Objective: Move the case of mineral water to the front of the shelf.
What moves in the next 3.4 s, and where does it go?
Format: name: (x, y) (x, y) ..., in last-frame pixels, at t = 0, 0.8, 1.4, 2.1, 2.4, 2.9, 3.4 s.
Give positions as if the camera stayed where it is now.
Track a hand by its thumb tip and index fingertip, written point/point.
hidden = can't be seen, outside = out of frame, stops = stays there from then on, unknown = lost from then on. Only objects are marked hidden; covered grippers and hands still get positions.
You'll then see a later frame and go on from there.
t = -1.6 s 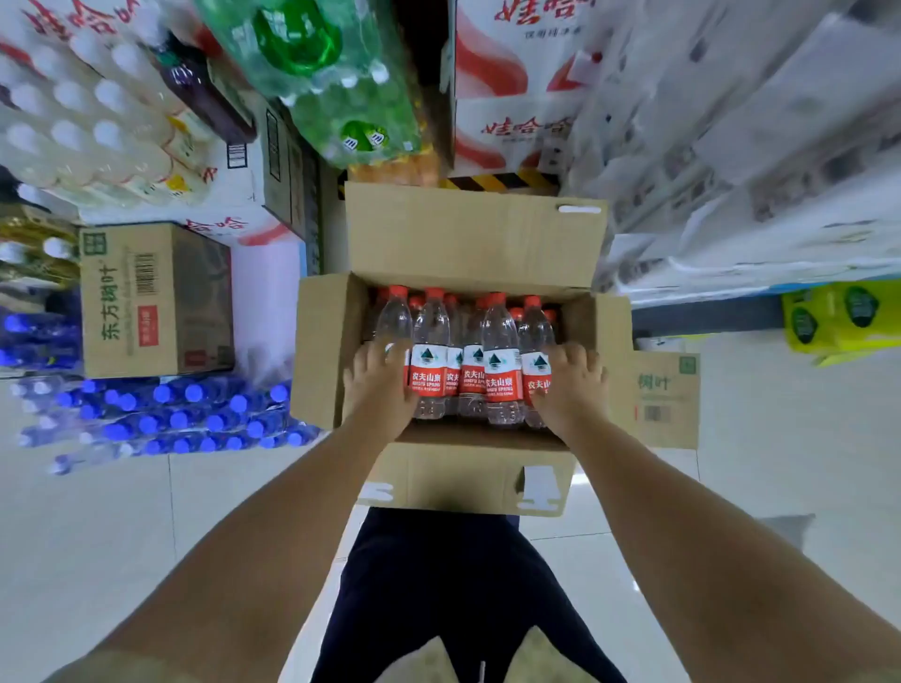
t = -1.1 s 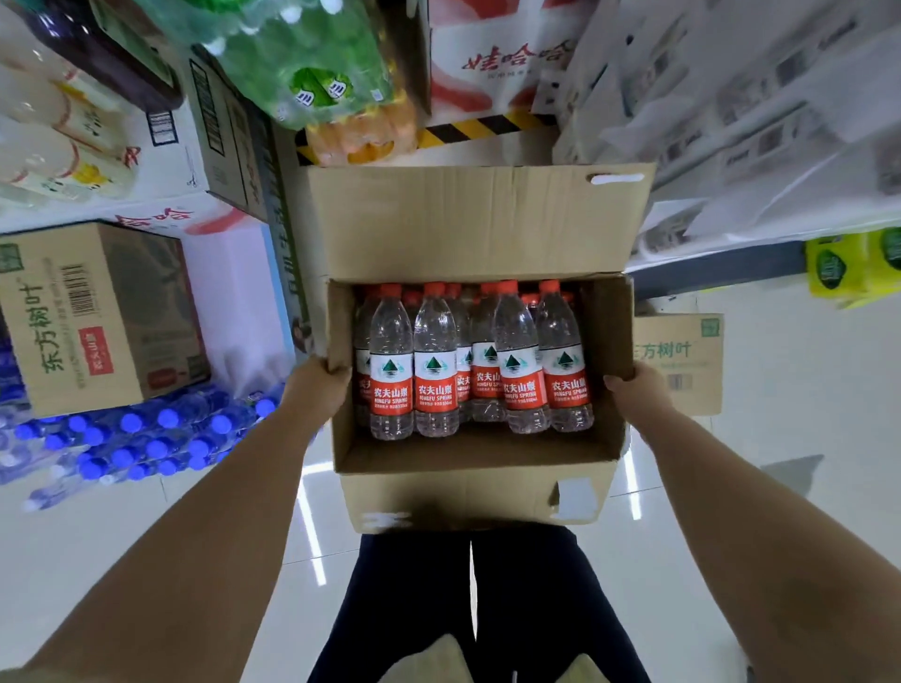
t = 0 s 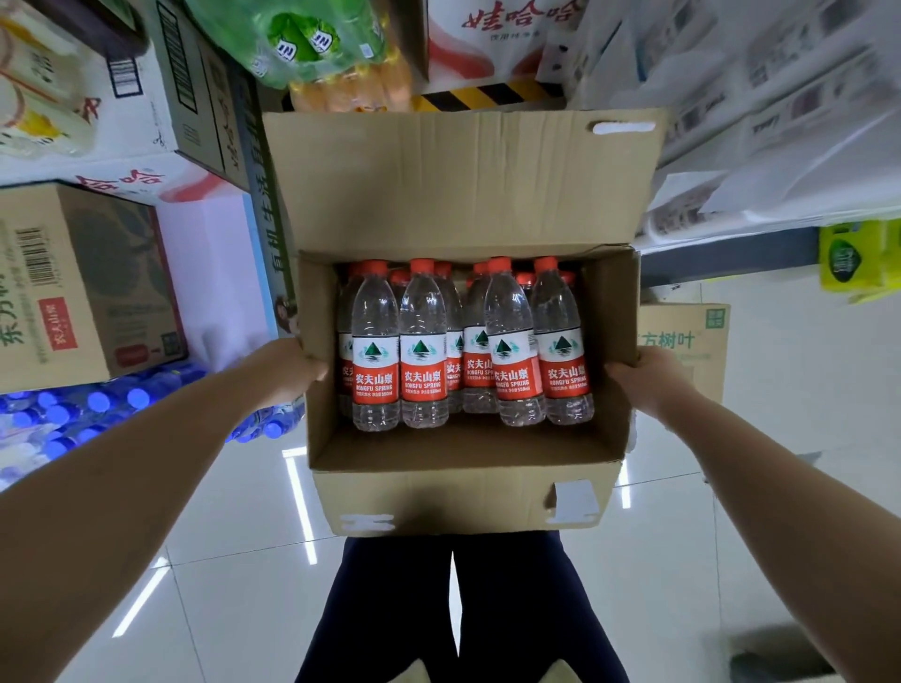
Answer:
open cardboard case of water: (467, 355) (394, 453) outside outside outside outside outside
red-capped water bottle: (424, 346) (326, 477) outside outside outside outside outside
red-capped water bottle: (512, 345) (453, 405) (180, 623) outside outside outside outside
red-capped water bottle: (477, 341) (399, 433) outside outside outside outside outside
red-capped water bottle: (562, 344) (516, 381) (197, 578) outside outside outside outside
red-capped water bottle: (374, 348) (256, 512) outside outside outside outside outside
left hand: (317, 369)/(309, 383) (210, 546)/(211, 554) outside outside outside outside outside
right hand: (611, 362)/(611, 376) (597, 379)/(614, 399) (240, 538)/(270, 524) outside outside outside outside

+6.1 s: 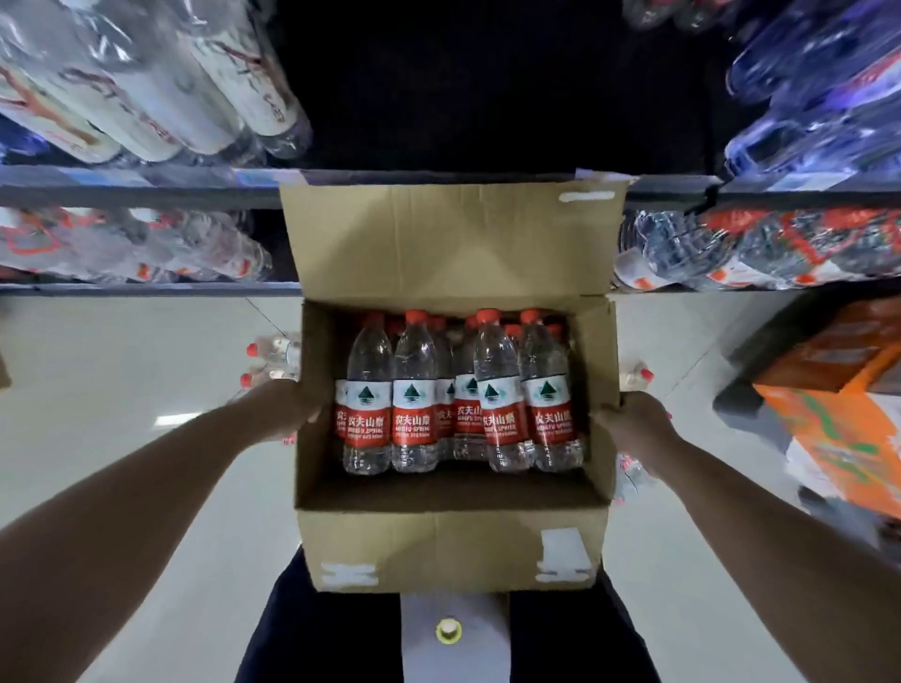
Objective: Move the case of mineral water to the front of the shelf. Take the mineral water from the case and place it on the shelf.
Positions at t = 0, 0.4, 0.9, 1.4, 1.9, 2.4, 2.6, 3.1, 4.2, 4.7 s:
open cardboard case of water: (458, 401) (462, 380) stops
red-capped water bottle: (414, 394) (429, 375) (424, 370) (426, 368) (425, 369) (427, 366) (427, 366) (430, 374) (453, 249) (477, 34)
red-capped water bottle: (501, 393) (493, 376) (482, 370) (482, 368) (482, 368) (481, 366) (479, 365) (472, 371) (570, 257) (602, 61)
red-capped water bottle: (469, 391) (468, 377) (461, 369) stops
red-capped water bottle: (548, 391) (528, 377) (513, 371) stops
red-capped water bottle: (367, 396) (395, 374) stops
right hand: (595, 412)/(601, 428) (560, 391)/(566, 403) (543, 382)/(548, 394) (534, 387)/(535, 374) (472, 398)/(500, 386) (478, 392)/(507, 378) (477, 393)/(507, 374) (452, 397)/(473, 380) (507, 416)/(567, 352) (547, 187)/(621, 112)

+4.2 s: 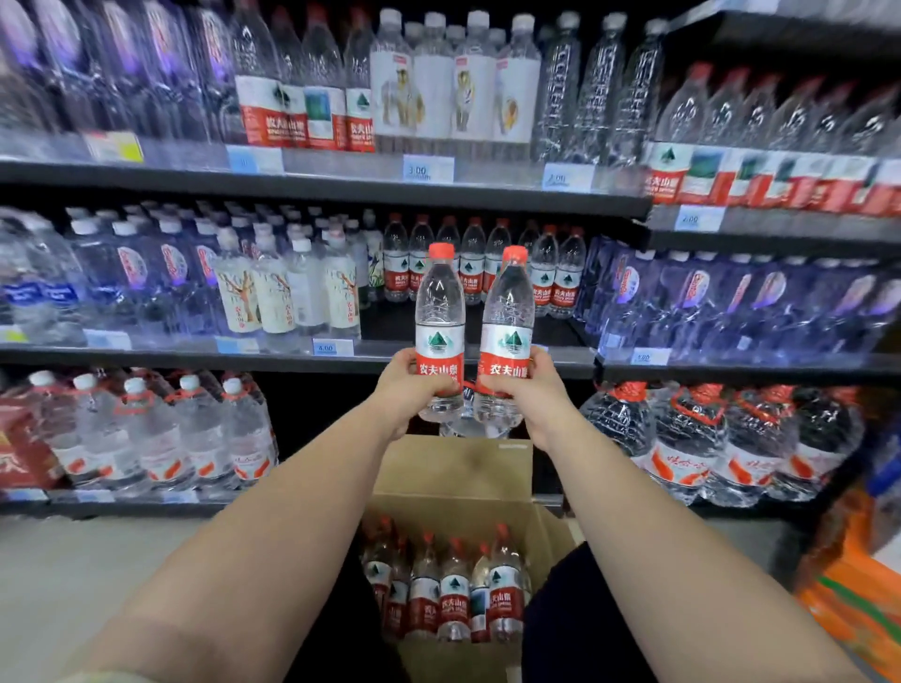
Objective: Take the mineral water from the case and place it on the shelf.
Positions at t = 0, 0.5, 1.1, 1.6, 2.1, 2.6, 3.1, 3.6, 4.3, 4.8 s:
red-capped water bottle: (439, 334) (452, 285) (483, 293) (488, 283) stops
red-capped water bottle: (505, 335) (508, 288) (520, 294) (517, 286) (518, 277) stops
red-capped water bottle: (455, 591) (455, 591) (455, 591) (455, 591) (455, 591) (455, 591) (455, 591) (455, 584) (455, 585) (455, 568)
red-capped water bottle: (505, 584) (505, 584) (505, 584) (505, 584) (505, 584) (505, 584) (505, 584) (506, 578) (503, 572) (489, 553)
left hand: (459, 389)/(434, 359) (470, 306)/(448, 294) (494, 310)/(476, 288) (500, 298)/(476, 281) (487, 294)/(477, 280) (448, 392)/(455, 375) (432, 562)/(428, 533) (469, 607)/(446, 598) (469, 595)/(437, 602) (470, 579)/(469, 593)
right hand: (476, 384)/(507, 350) (487, 310)/(515, 286) (504, 307)/(526, 284) (509, 298)/(529, 286) (510, 301)/(518, 292) (477, 401)/(479, 383) (486, 556)/(498, 542) (475, 612)/(520, 595) (475, 592)/(496, 598) (471, 564)/(496, 573)

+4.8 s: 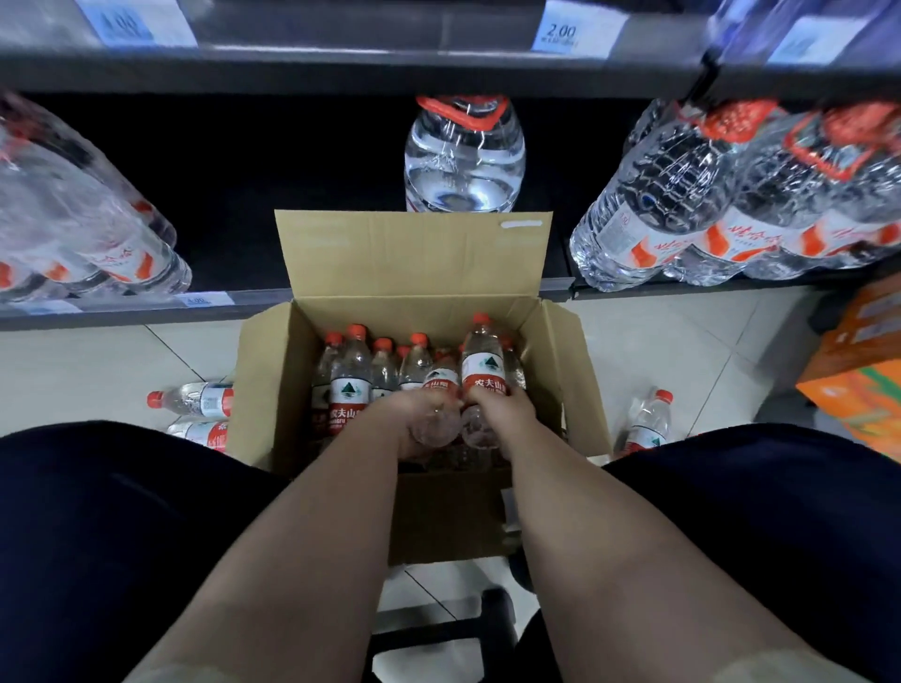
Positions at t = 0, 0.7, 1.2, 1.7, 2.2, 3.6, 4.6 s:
red-capped water bottle: (439, 397) (378, 200) outside outside outside outside outside
red-capped water bottle: (483, 377) (517, 211) outside outside outside outside outside
left hand: (459, 411)/(459, 427) (479, 306)/(383, 235) outside outside outside outside (371, 422)/(325, 401)
right hand: (460, 391)/(489, 388) (460, 296)/(508, 227) outside outside outside outside (402, 420)/(403, 399)

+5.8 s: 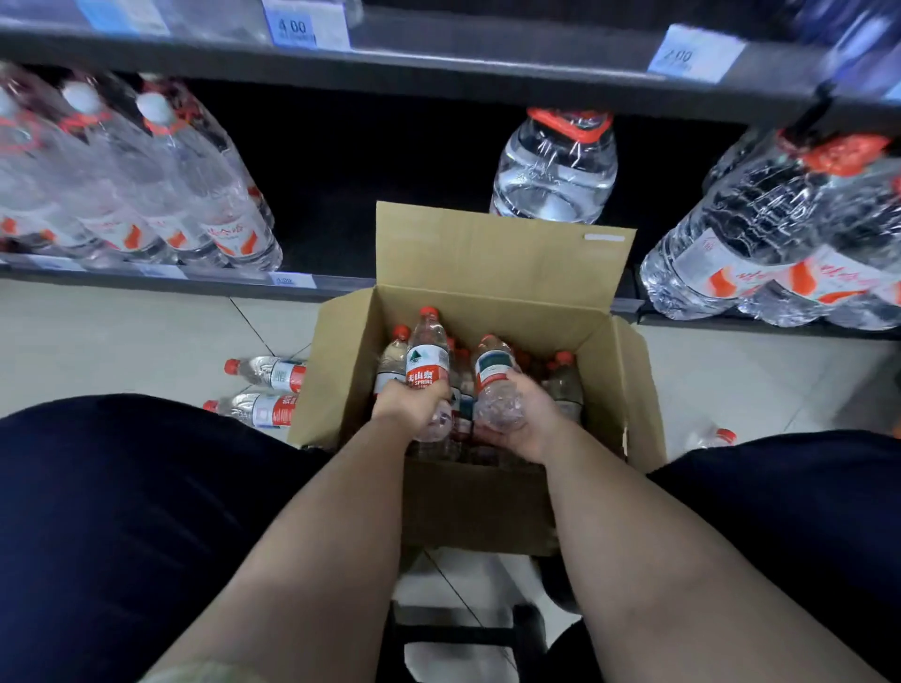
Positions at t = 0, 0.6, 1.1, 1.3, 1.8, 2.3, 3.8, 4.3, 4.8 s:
red-capped water bottle: (428, 369) (477, 286) outside outside outside outside outside outside outside
red-capped water bottle: (496, 383) (581, 294) (748, 56) outside outside outside outside stops
left hand: (450, 384)/(417, 391) (511, 340)/(452, 312) (558, 142)/(454, 88) outside outside outside outside outside (436, 350)/(439, 313)
right hand: (505, 368)/(484, 388) (583, 293)/(549, 310) (620, 146)/(693, 105) outside outside outside outside outside (524, 341)/(514, 306)

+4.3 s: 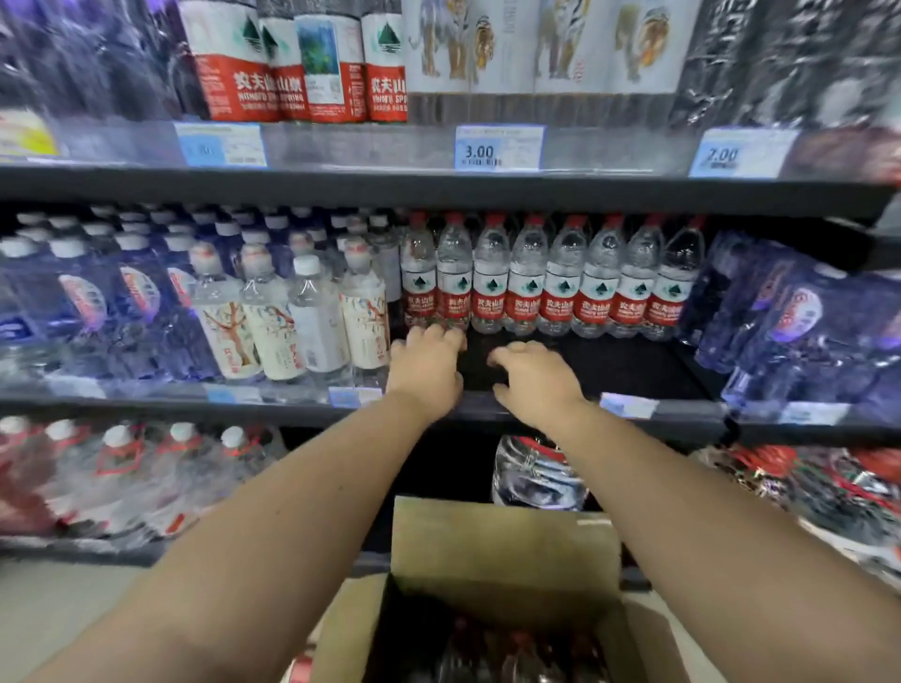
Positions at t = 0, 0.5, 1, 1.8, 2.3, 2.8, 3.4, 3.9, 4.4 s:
red-capped water bottle: hidden outside outside outside outside outside (457, 649) (472, 442) (474, 302)
red-capped water bottle: hidden outside outside outside outside outside outside (592, 479) (544, 311)
left hand: (453, 371)/(456, 344) (447, 682)/(450, 630) outside outside outside outside (492, 662)/(443, 637) (510, 458)/(468, 435) (494, 323)/(455, 309)
right hand: (496, 385)/(492, 364) (534, 668)/(521, 620) outside outside outside outside outside/(554, 618) (577, 433)/(541, 443) (521, 342)/(538, 307)

